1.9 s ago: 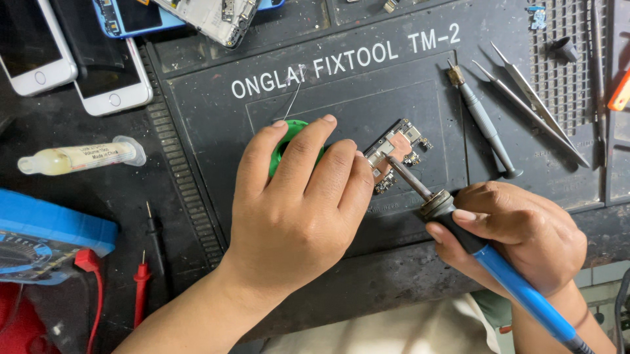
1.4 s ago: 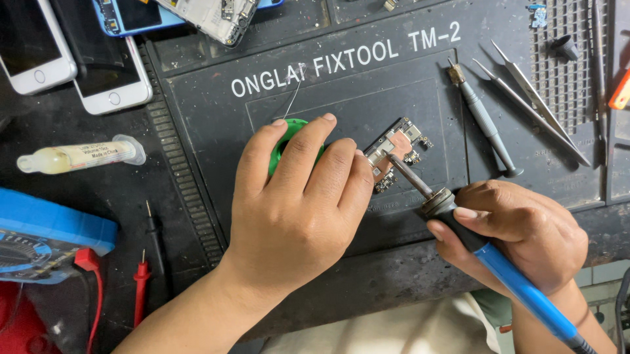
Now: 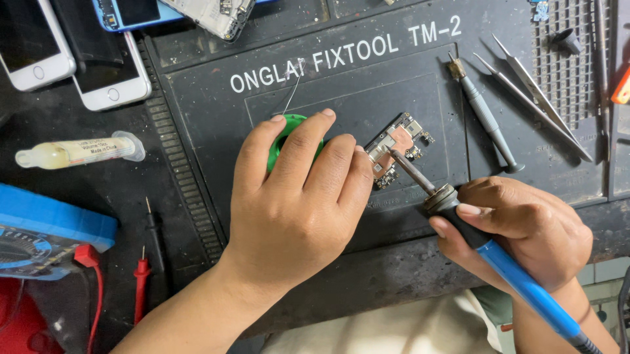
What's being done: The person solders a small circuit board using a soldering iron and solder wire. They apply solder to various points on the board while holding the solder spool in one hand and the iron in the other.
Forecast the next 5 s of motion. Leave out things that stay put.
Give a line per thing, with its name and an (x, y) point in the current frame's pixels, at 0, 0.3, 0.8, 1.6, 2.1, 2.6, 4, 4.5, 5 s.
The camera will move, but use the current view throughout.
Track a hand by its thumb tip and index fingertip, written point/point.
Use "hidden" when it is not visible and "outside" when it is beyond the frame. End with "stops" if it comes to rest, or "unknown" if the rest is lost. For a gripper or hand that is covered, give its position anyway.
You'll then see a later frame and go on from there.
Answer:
blue-handled soldering iron: (476, 237) (489, 240) (550, 237) (539, 245) (540, 234) (577, 247) (513, 266) (510, 266) (500, 280)
left hand: (355, 148)/(351, 167) (353, 148)/(351, 165) (397, 206)/(400, 205) (409, 231)/(398, 235) (404, 231)/(402, 228) (361, 206)/(363, 192) (361, 166)/(347, 184) (358, 168)/(347, 185) (344, 163)/(341, 178)
right hand: (433, 217)/(471, 219) (446, 216)/(483, 213) (498, 225)/(510, 218) (452, 226)/(497, 238) (455, 226)/(519, 214) (467, 231)/(536, 225) (463, 250)/(507, 251) (460, 250)/(507, 254) (449, 266)/(491, 260)

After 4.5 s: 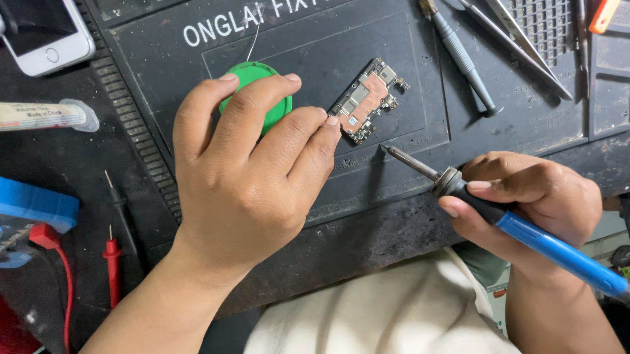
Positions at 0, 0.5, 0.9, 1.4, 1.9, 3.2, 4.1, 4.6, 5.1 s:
blue-handled soldering iron: (492, 212) (483, 227) (461, 226) (460, 225) (461, 223) (461, 221) (467, 223) (474, 222) (501, 219)
left hand: (326, 113)/(316, 136) (309, 108)/(310, 128) (297, 102)/(299, 123) (300, 103)/(297, 127) (301, 106)/(300, 129) (303, 107)/(298, 129) (299, 110)/(298, 132) (298, 109)/(297, 131) (294, 115)/(301, 130)
right hand: (443, 203)/(489, 201) (432, 219)/(473, 208) (411, 218)/(450, 212) (413, 218)/(453, 211) (414, 215)/(453, 206) (414, 211)/(454, 205) (422, 211)/(457, 200) (426, 206)/(467, 201) (457, 203)/(493, 200)

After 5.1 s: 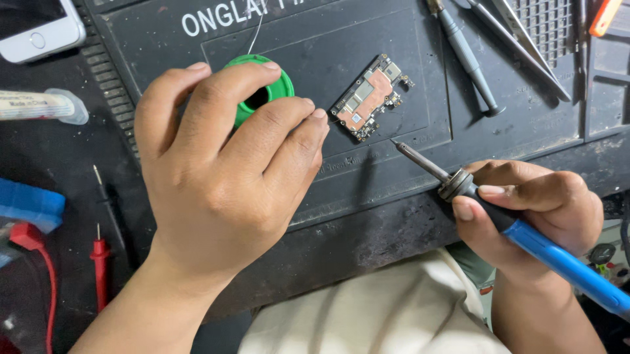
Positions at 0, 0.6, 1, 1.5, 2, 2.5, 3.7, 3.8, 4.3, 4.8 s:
blue-handled soldering iron: (502, 218) (594, 217) (603, 231) (598, 230) (586, 227) (583, 228) (446, 204) (444, 202) (436, 198) (434, 199)
green solder wire spool: (256, 91) (256, 91) (257, 90) (298, 119) (296, 144) (283, 142) hidden hidden hidden hidden
left hand: (302, 109)/(307, 125) (343, 108)/(343, 119) (318, 90)/(312, 83) (352, 139)/(359, 126) (336, 165)/(346, 177) (335, 164)/(329, 176) (348, 135)/(351, 134) stops
right hand: (459, 202)/(495, 199) (563, 199)/(586, 195) (579, 202)/(578, 220) (581, 196)/(565, 222) (563, 207)/(581, 203) (562, 210)/(578, 201) (405, 182)/(448, 184) (403, 180)/(447, 183) (397, 178)/(438, 178) (395, 176)/(435, 179)

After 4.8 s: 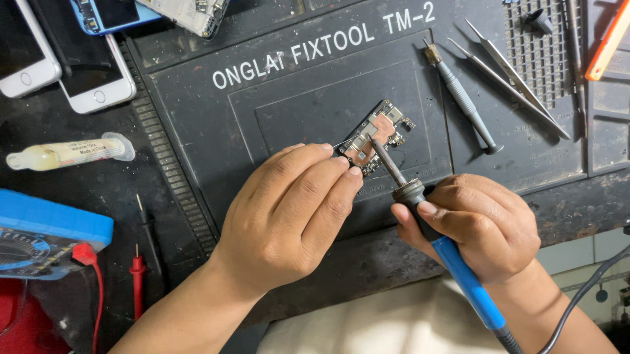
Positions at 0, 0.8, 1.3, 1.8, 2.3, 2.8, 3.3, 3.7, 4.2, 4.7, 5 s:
left hand: (350, 176)/(353, 174) (347, 181)/(352, 175) (348, 179)/(352, 174) (348, 179)/(352, 174) (306, 151)/(308, 148) (342, 136)/(342, 149) (340, 132)/(339, 148) (335, 130)/(336, 148) (335, 136)/(333, 142) stops
right hand: (397, 209)/(432, 214) (399, 209)/(439, 216) (398, 207)/(436, 214) (398, 206)/(436, 214) (398, 208)/(433, 213) (403, 209)/(440, 215) (403, 214)/(435, 219) (405, 220)/(435, 219) (404, 219)/(433, 220) (398, 217)/(427, 219) (397, 217)/(424, 218)

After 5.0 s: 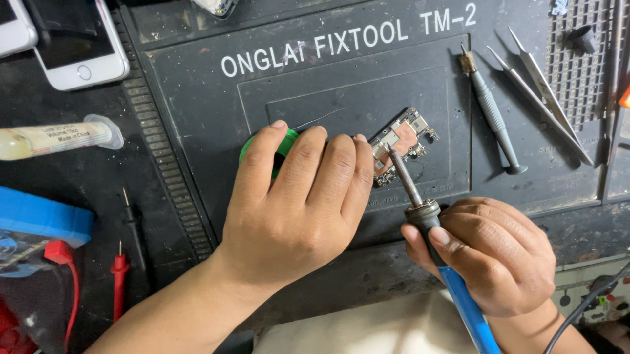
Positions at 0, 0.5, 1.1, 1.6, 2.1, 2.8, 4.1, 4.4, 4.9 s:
blue-handled soldering iron: (441, 259) (441, 259) (440, 259) (441, 259) (440, 258) (443, 259) (513, 249) (521, 248) (553, 197)
green solder wire spool: (273, 157) (274, 157) (288, 154) (288, 154) (289, 154) (288, 153) (290, 156) (290, 159) (284, 161)
left hand: (357, 146)/(356, 149) (361, 142)/(356, 152) (365, 142)/(361, 154) (367, 143)/(361, 153) (367, 141)/(361, 155) (367, 140)/(361, 155) (363, 144)/(357, 161) (363, 148)/(352, 165) (355, 147)/(341, 168)
right hand: (407, 232)/(439, 237) (406, 232)/(441, 238) (406, 234)/(440, 238) (407, 233)/(442, 239) (405, 233)/(440, 237) (408, 233)/(443, 237) (471, 213)/(489, 211) (480, 217)/(492, 217) (544, 183)/(524, 166)

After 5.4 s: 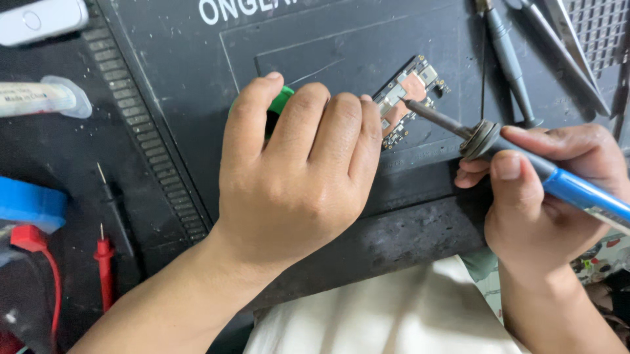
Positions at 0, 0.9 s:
blue-handled soldering iron: (539, 171) (517, 182)
right hand: (508, 149)/(518, 143) (473, 167)/(489, 151)

